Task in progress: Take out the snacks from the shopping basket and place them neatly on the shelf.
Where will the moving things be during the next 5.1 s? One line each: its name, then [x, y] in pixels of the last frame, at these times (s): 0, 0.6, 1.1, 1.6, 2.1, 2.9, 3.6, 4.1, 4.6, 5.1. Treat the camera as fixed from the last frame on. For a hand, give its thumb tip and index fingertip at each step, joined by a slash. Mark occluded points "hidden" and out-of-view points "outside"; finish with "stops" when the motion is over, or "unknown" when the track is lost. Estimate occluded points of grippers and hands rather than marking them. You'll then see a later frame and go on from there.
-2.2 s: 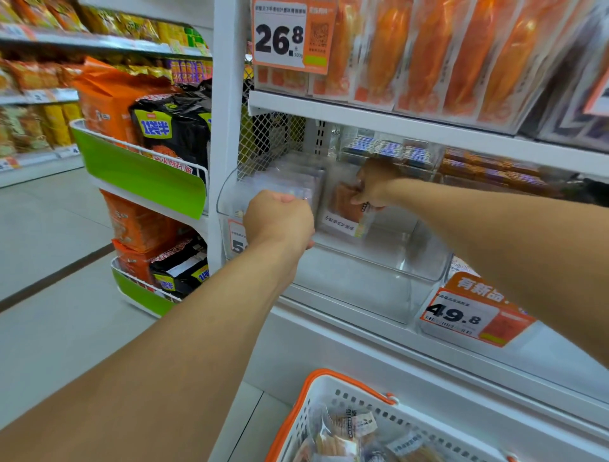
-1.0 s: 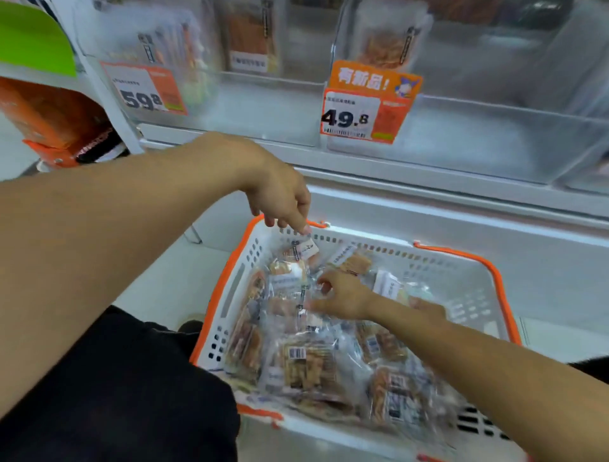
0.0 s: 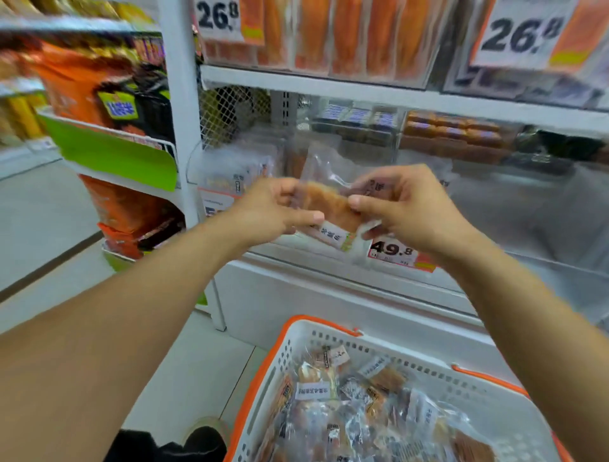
clear packet of orange snack strips: [332, 202] [306, 173] [308, 172] [304, 165] [304, 165] [304, 165] hidden hidden hidden hidden
clear packet with orange tofu slice: hidden hidden hidden [318, 417] [324, 423] [361, 207] [302, 173] stops
left hand: [321, 220]/[319, 201] [257, 194]/[266, 192] [269, 199]/[273, 201] [304, 220]/[286, 230] [334, 331]/[321, 325] [339, 230]/[345, 221] [259, 183]/[266, 189] [275, 189]/[278, 197] [353, 344]/[340, 341] [380, 356]/[366, 351]
right hand: [351, 202]/[348, 193] [309, 163]/[317, 161] [305, 169]/[327, 163] [302, 183]/[324, 185] [345, 428]/[354, 427] [377, 241]/[367, 229] [313, 175]/[320, 177] [311, 167]/[326, 167] [374, 355]/[388, 351] [406, 406]/[411, 388]

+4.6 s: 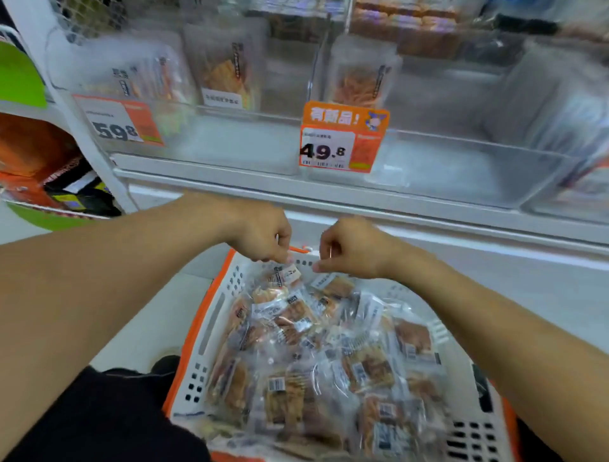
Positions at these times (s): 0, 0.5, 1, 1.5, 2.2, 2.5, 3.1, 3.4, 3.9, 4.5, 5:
clear packet of pinkish shredded snack: [282, 277] [282, 277] [282, 277] [307, 259] [365, 216] [417, 106] [367, 94] [354, 97] [359, 93] [361, 87] [361, 87]
clear packet of ridged orange-brown snack: [366, 366] [366, 366] [366, 366] [366, 366] [366, 366] hidden hidden hidden hidden [375, 370] [372, 349]
left hand: [293, 260]/[280, 260] [323, 269]/[311, 266] [281, 256]/[276, 260] [271, 246]/[266, 251] [340, 197]/[349, 184] [380, 100]/[378, 91] [316, 85]/[314, 81] [307, 72]/[307, 72] [313, 93]/[294, 99] [299, 278]/[285, 265] [309, 277]/[301, 257]
right hand: [317, 269]/[332, 263] [357, 311]/[362, 296] [285, 290]/[289, 289] [309, 276]/[294, 272] [381, 140]/[372, 154] [450, 103]/[420, 89] [384, 96]/[393, 95] [361, 98]/[376, 86] [373, 74]/[397, 58] [358, 362]/[348, 322] [369, 334]/[350, 319]

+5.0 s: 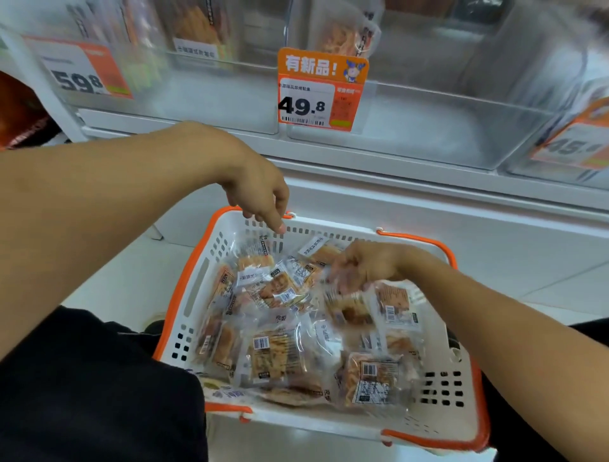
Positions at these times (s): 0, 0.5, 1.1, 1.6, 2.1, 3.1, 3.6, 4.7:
clear packet of ridged orange-brown snack: [350, 305] [289, 131] [231, 10] outside [197, 25] stops
clear packet of golden-brown snack strips: [272, 355] [272, 355] [272, 355] [272, 355] [272, 355] [272, 355] [289, 278] outside
left hand: [286, 233]/[280, 216] [296, 110]/[337, 134] [219, 42]/[241, 29] outside outside [244, 209]/[232, 209] [253, 209]/[250, 195] [204, 1]/[209, 13]
right hand: [347, 291]/[330, 278] [320, 99]/[292, 104] [286, 33]/[284, 53] outside [203, 30]/[209, 29] [281, 332]/[288, 312] [309, 268]/[312, 264] [254, 36]/[266, 58]

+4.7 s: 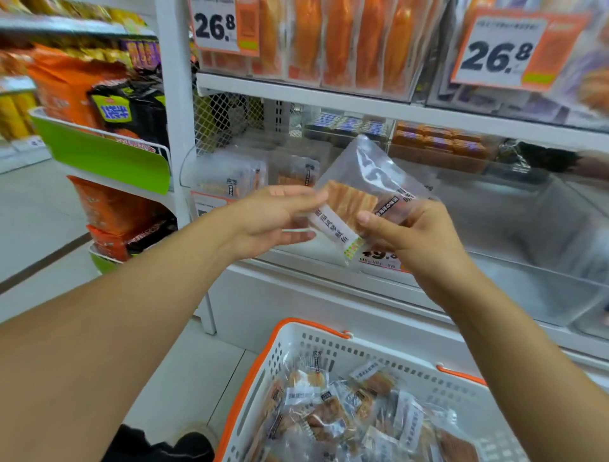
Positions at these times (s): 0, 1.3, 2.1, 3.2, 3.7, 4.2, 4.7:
clear packet of golden-brown snack strips: [358, 200] [296, 184] [294, 211] hidden hidden hidden hidden
clear packet of yellow snack strips: hidden hidden outside [343, 160] [291, 181] [292, 183] [295, 191]
left hand: [330, 197]/[330, 201] [254, 178]/[259, 180] [317, 330]/[303, 327] [295, 174]/[291, 174] [257, 196]/[259, 199] [269, 215]/[265, 224] [311, 337]/[299, 331]
right hand: [360, 218]/[364, 229] [297, 193]/[306, 185] [319, 457]/[326, 442] [345, 181]/[356, 195] [292, 200]/[307, 194] [300, 205]/[313, 202] [308, 321]/[318, 323]

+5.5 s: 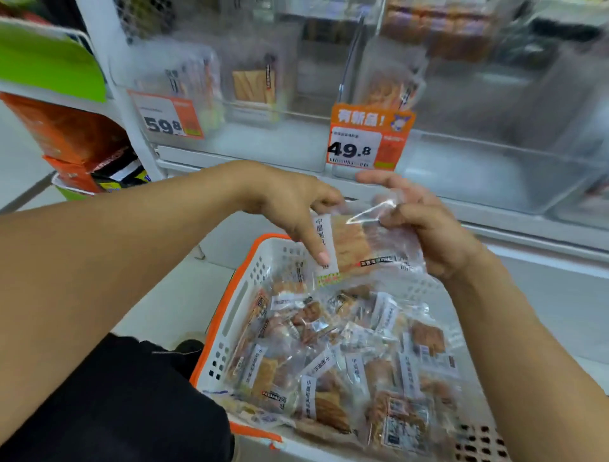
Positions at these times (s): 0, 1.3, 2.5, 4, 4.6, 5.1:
clear packet of light orange snack strips: [360, 244] [250, 89] [242, 84] hidden hidden hidden
clear packet of tan snack strips: hidden hidden hidden [277, 58] [247, 92] [242, 89]
left hand: [326, 262]/[341, 224] [211, 134]/[202, 138] [276, 220]/[269, 216] [243, 76]/[233, 59] [186, 91]/[195, 80] [211, 107]/[205, 113]
right hand: [379, 225]/[353, 184] [254, 89]/[265, 74] [274, 204]/[281, 192] [285, 71]/[275, 59] [253, 95]/[261, 96] [255, 87]/[267, 76]

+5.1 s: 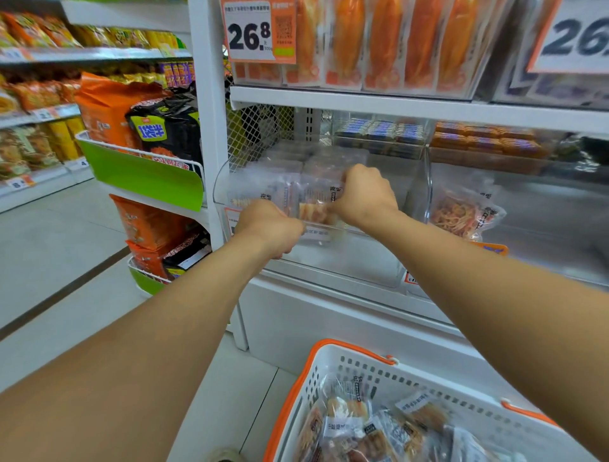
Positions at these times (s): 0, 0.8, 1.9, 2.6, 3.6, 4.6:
clear packet of orange shredded snack: hidden hidden [424, 439] [532, 250] [461, 223] [505, 226]
left hand: [297, 228]/[292, 235] [423, 411]/[406, 398] [422, 413]/[409, 383] [563, 253]/[578, 272] [431, 193]/[439, 196] [484, 290]/[472, 285]
right hand: [333, 208]/[347, 201] [453, 421]/[461, 420] [425, 435]/[448, 436] [591, 302]/[553, 297] [471, 208]/[465, 202] [533, 206]/[569, 237]

